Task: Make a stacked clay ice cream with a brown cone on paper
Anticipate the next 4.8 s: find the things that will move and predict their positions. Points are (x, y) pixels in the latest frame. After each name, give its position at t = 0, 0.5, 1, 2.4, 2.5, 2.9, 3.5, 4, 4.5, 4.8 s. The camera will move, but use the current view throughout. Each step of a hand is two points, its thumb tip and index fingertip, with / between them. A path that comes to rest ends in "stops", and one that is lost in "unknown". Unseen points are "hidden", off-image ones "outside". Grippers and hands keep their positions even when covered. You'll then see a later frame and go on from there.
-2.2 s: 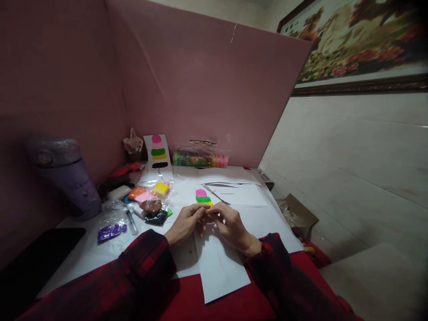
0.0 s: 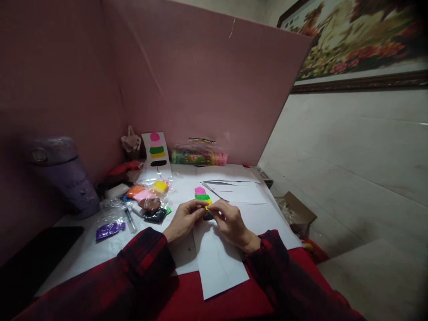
left hand: (209, 209)/(209, 207) (210, 209)/(208, 207) (209, 209)/(209, 207) (200, 198)/(201, 206) (199, 198)/(200, 201) (201, 200)/(199, 205) (206, 203)/(204, 210) (210, 212)/(202, 208) (210, 208)/(208, 204) (209, 208)/(207, 204)
right hand: (212, 211)/(208, 213) (213, 211)/(207, 213) (210, 210)/(214, 212) (219, 203)/(216, 207) (220, 203)/(217, 206) (219, 203)/(216, 207) (215, 208)/(213, 212) (213, 210)/(210, 214) (211, 211)/(208, 210) (209, 214)/(206, 209)

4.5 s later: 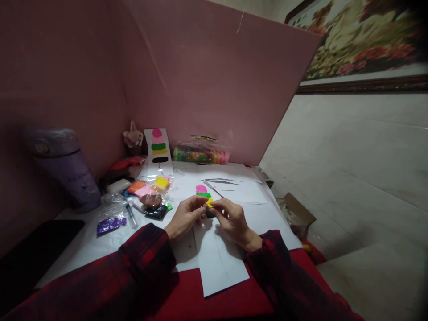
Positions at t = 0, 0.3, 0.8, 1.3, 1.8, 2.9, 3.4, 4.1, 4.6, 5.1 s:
brown clay piece: hidden hidden hidden hidden (215, 206) (213, 222) (213, 223) stops
left hand: (211, 206)/(210, 202) (210, 206)/(208, 201) (206, 201)/(206, 201) (234, 264)/(229, 249) (241, 303)/(231, 272) (238, 289)/(225, 277) (237, 288)/(225, 276) (237, 283)/(223, 276) (239, 279)/(224, 275) (239, 277)/(223, 274)
right hand: (212, 209)/(210, 207) (210, 212)/(208, 207) (214, 207)/(212, 205) (218, 200)/(217, 199) (217, 206)/(215, 206) (215, 221)/(213, 223) (219, 223)/(211, 217) (218, 232)/(208, 222) (217, 230)/(208, 227) (216, 226)/(208, 229)

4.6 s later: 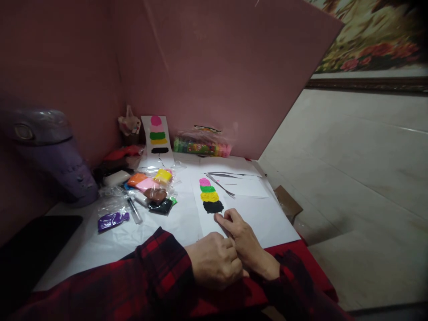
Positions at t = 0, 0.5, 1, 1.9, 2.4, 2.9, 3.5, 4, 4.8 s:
metal needle sculpting tool: (221, 186) (221, 186) (221, 186) (223, 186) (239, 198) (244, 197) (238, 199) (237, 199) (241, 197)
left hand: (250, 272)/(233, 268) (248, 270)/(231, 267) (246, 267)/(231, 264) (241, 273)/(231, 265) (242, 273)/(232, 264) (244, 273)/(233, 264) (245, 275)/(234, 265) (244, 272)/(233, 265) (241, 269)/(233, 266)
right hand: (222, 224)/(214, 221) (223, 220)/(213, 223) (225, 220)/(213, 219) (230, 187)/(224, 185) (232, 203)/(234, 204) (230, 203)/(231, 206) (224, 208)/(227, 208) (225, 210)/(227, 211) (230, 207)/(235, 206)

